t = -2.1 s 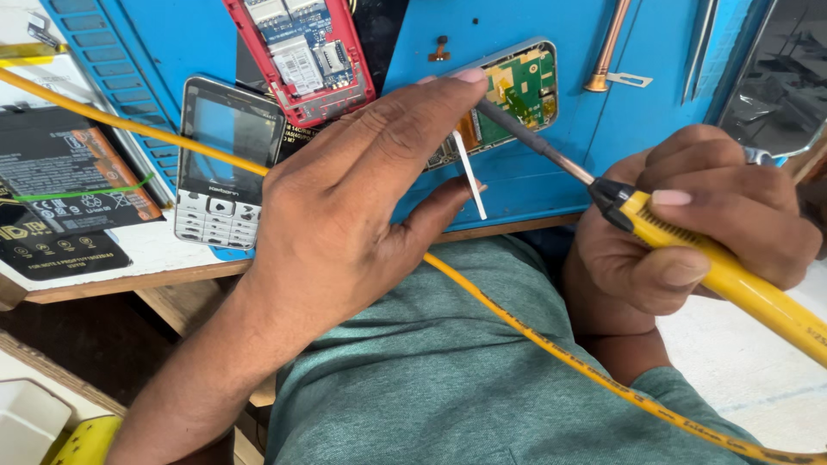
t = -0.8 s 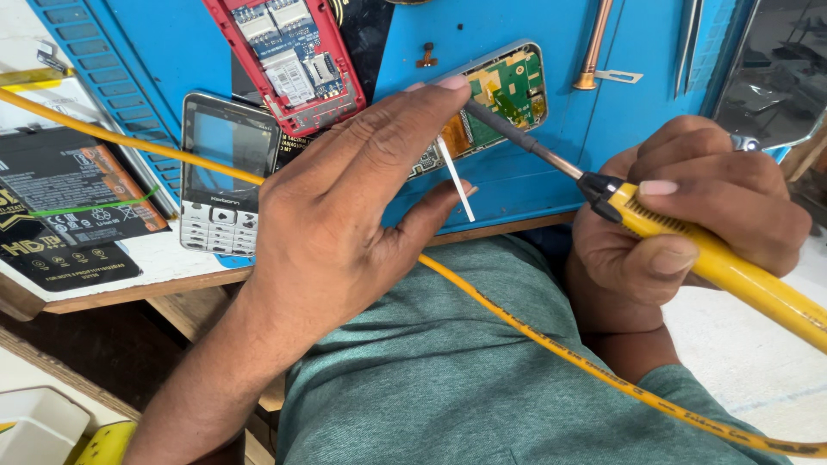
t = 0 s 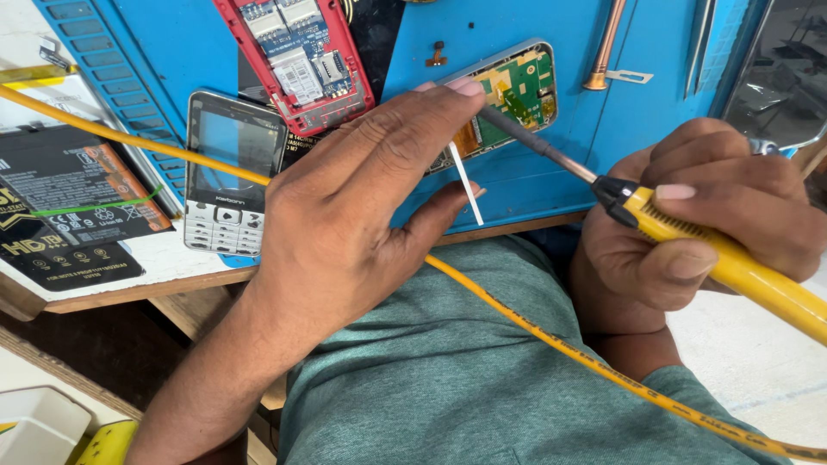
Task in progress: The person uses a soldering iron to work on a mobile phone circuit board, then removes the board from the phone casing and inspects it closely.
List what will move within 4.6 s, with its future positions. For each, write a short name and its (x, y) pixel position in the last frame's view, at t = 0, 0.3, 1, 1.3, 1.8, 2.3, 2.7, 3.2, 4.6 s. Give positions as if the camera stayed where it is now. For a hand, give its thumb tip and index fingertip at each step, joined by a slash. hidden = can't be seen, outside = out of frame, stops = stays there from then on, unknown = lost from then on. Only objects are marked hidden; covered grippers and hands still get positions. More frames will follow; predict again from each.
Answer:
right hand: (693, 253)/(683, 191) (694, 255)/(681, 194) (696, 252)/(674, 192) (690, 248)/(677, 191) (699, 251)/(663, 200) (698, 242)/(663, 199) (704, 241)/(679, 200) (705, 252)/(675, 200) (695, 267)/(668, 205)

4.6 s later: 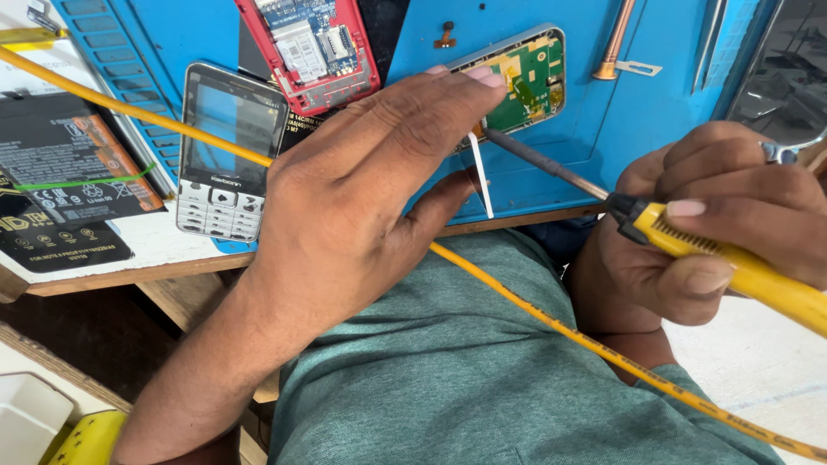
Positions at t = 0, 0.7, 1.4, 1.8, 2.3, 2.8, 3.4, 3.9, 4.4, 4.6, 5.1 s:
yellow soldering iron: (675, 234) (673, 232) (670, 231) (675, 229) (677, 228) (673, 224) (678, 225) (680, 220) (687, 221) (678, 221) (690, 219)
right hand: (710, 274)/(683, 208) (708, 264)/(684, 205) (697, 252)/(659, 223) (700, 250)/(666, 215) (706, 250)/(668, 212) (701, 248)/(664, 209) (706, 255)/(677, 206) (715, 250)/(688, 189) (720, 252)/(695, 192) (714, 258)/(690, 193) (722, 255)/(692, 203)

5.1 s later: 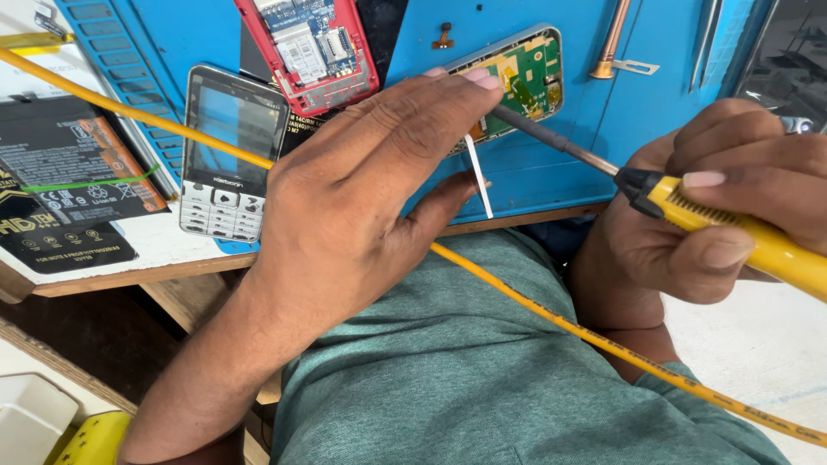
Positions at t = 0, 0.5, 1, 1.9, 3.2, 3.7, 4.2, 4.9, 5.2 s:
right hand: (721, 243)/(689, 193) (717, 233)/(689, 185) (713, 218)/(694, 181) (720, 228)/(692, 184) (724, 231)/(696, 177) (725, 226)/(699, 180) (728, 221)/(709, 172) (733, 218)/(709, 168) (734, 212)/(709, 169)

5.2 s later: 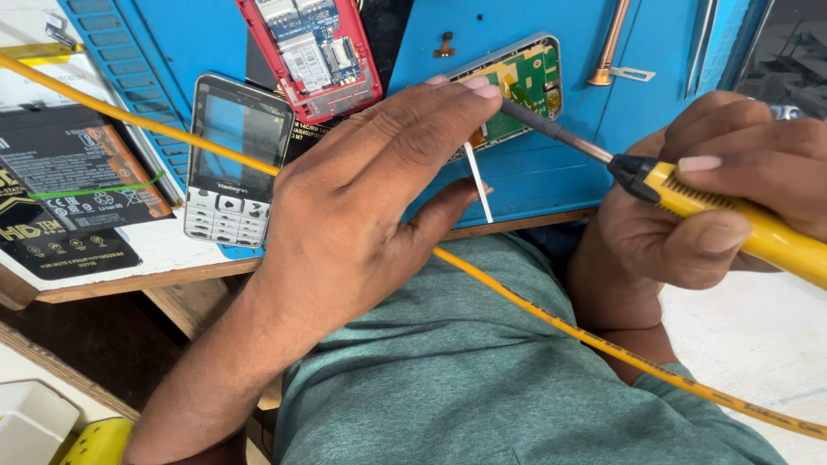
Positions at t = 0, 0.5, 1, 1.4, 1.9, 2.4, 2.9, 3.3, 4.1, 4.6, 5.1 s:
yellow soldering iron: (682, 194) (689, 194) (682, 196) (705, 194) (686, 208) (704, 224) (732, 210) (696, 233) outside outside outside
opened phone with green circuit board and white display: (507, 98) (512, 99) (515, 100) (511, 102) (514, 76) (547, 92) (549, 82) (517, 105) (566, 218) (562, 210) (561, 165)
left hand: (475, 194)/(489, 98) (478, 195)/(493, 98) (479, 192)/(501, 98) (478, 189)/(493, 96) (482, 161)/(487, 70) (508, 172)/(517, 92) (508, 181)/(506, 97) (480, 177)/(519, 59) (596, 252)/(507, 176) (583, 257)/(546, 128) (528, 221)/(518, 79)
right hand: (722, 212)/(698, 172) (727, 213)/(699, 164) (721, 219)/(700, 169) (745, 221)/(709, 172) (706, 239)/(653, 190) (685, 242)/(702, 199) (694, 231)/(737, 177) (687, 263)/(724, 207) (664, 245)/outside (658, 136)/outside (649, 108)/outside

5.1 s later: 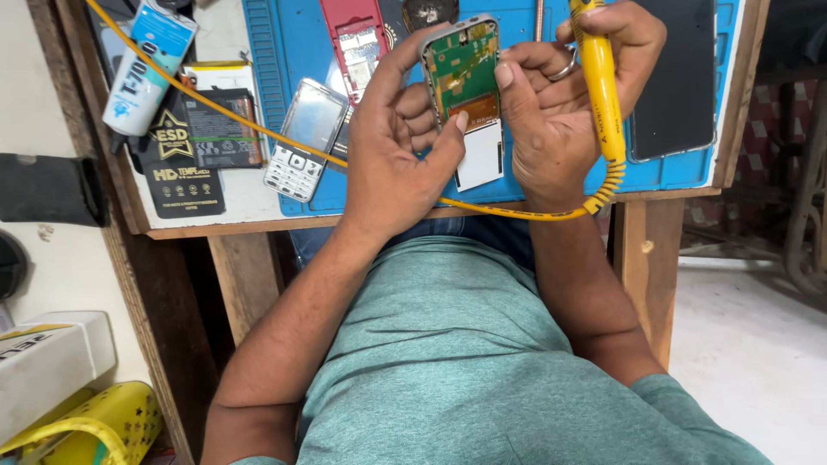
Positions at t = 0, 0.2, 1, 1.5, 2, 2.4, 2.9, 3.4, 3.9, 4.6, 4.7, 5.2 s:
yellow soldering iron: (597, 58) (594, 67) (603, 75) (593, 74) (577, 136) (529, 170) (519, 177) (515, 174) stops
opened phone with green circuit board and white display: (465, 88) (464, 90) (471, 99) (462, 98) (424, 64) (414, 69) (417, 77) stops
left hand: (459, 124)/(432, 41) (456, 125)/(428, 41) (465, 130)/(446, 54) (468, 127)/(434, 34) (433, 84)/(394, 25) (419, 73)/(386, 45) (423, 78)/(396, 68) (422, 78)/(401, 81) (419, 80)/(404, 81) (420, 80)/(403, 73) (418, 85)/(399, 73) (420, 79)/(398, 71)
right hand: (504, 67)/(588, 32) (498, 71)/(582, 40) (509, 83)/(602, 44) (499, 84)/(587, 53) (562, 147)/(586, 122) (511, 172)/(543, 152) (503, 175)/(531, 157) (498, 173)/(520, 156) stops

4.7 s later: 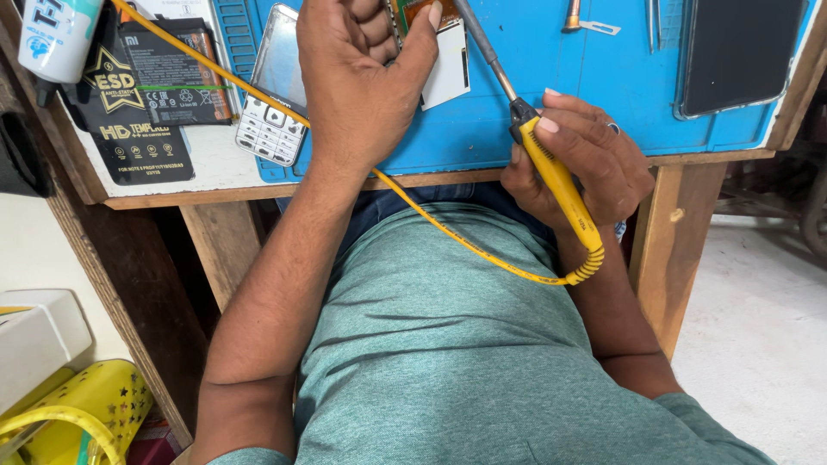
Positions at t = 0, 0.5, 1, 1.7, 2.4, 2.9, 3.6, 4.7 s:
opened phone with green circuit board and white display: (421, 10) (421, 6) (419, 2) outside outside stops

